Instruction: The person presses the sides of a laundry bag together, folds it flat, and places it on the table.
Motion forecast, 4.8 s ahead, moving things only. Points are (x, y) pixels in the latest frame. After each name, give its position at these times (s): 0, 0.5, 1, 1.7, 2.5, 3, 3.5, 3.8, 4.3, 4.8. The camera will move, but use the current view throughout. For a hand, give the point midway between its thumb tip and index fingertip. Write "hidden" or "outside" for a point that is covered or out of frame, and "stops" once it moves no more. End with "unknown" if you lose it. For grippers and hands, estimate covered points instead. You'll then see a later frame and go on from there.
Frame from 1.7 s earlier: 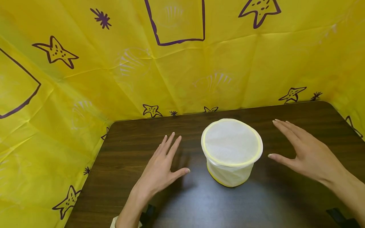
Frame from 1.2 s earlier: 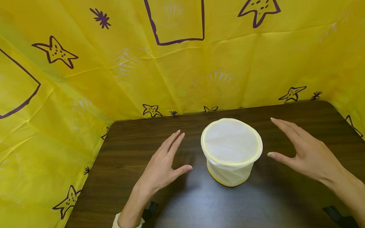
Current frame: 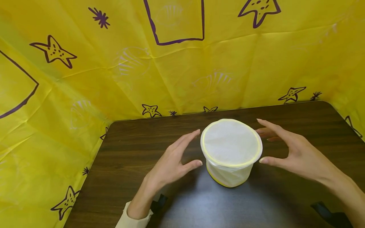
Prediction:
white mesh laundry bag with yellow trim: (231, 151) (230, 152) (230, 152) (230, 153) (230, 155) (230, 156) (231, 159) (231, 160) stops
left hand: (200, 148) (205, 146) (209, 149) (210, 149) (211, 151) (214, 151) (216, 154) stops
right hand: (260, 143) (254, 144) (252, 148) (250, 149) (247, 153) (247, 154) (246, 158) (246, 159) stops

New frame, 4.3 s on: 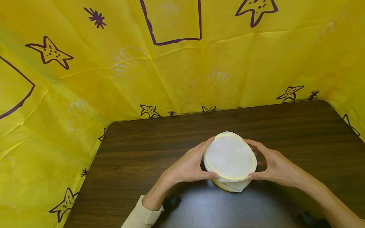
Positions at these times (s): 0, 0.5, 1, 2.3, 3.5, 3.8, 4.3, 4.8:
white mesh laundry bag with yellow trim: (230, 161) (230, 162) (229, 163) (229, 168) (228, 170) stops
right hand: (244, 160) (244, 161) (244, 162) (242, 170) (233, 170) (230, 173) (227, 175) (228, 175)

